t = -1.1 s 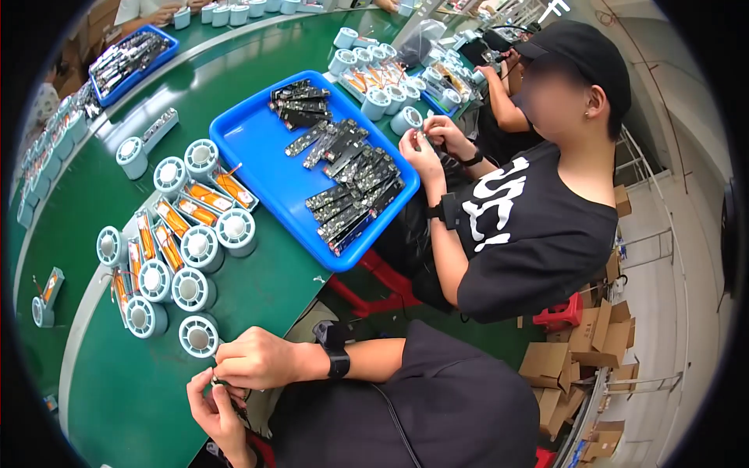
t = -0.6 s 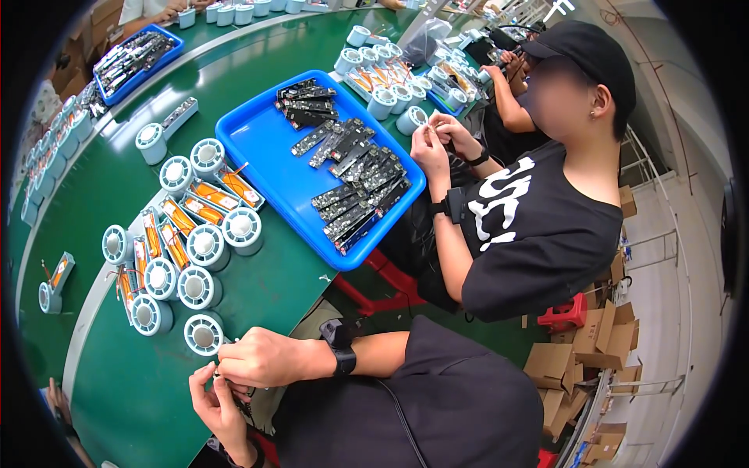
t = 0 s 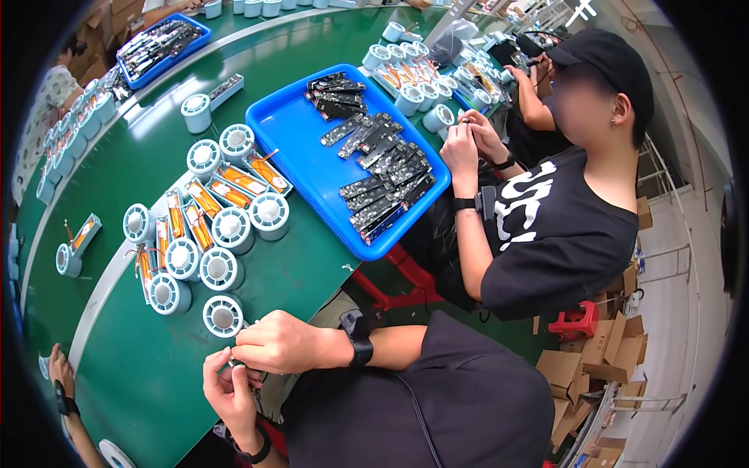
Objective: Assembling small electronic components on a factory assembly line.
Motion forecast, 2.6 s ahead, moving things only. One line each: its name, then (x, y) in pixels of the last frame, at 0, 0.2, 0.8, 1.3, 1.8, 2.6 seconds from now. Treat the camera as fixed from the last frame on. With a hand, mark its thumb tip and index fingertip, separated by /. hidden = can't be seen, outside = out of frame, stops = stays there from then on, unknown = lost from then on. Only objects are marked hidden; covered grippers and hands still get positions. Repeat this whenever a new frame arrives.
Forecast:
small black circuit board: (242, 374) (243, 374) (243, 376) (253, 364) (251, 373) (256, 374)
left hand: (235, 363)/(230, 353) (235, 363)/(229, 352) (232, 365)/(230, 353) (248, 358)/(245, 345) (236, 363)/(231, 350) (243, 372)/(238, 359)
right hand: (244, 358)/(249, 353) (243, 358)/(247, 351) (243, 362)/(244, 351) (260, 364)/(251, 354) (252, 359)/(253, 353) (251, 362)/(256, 351)

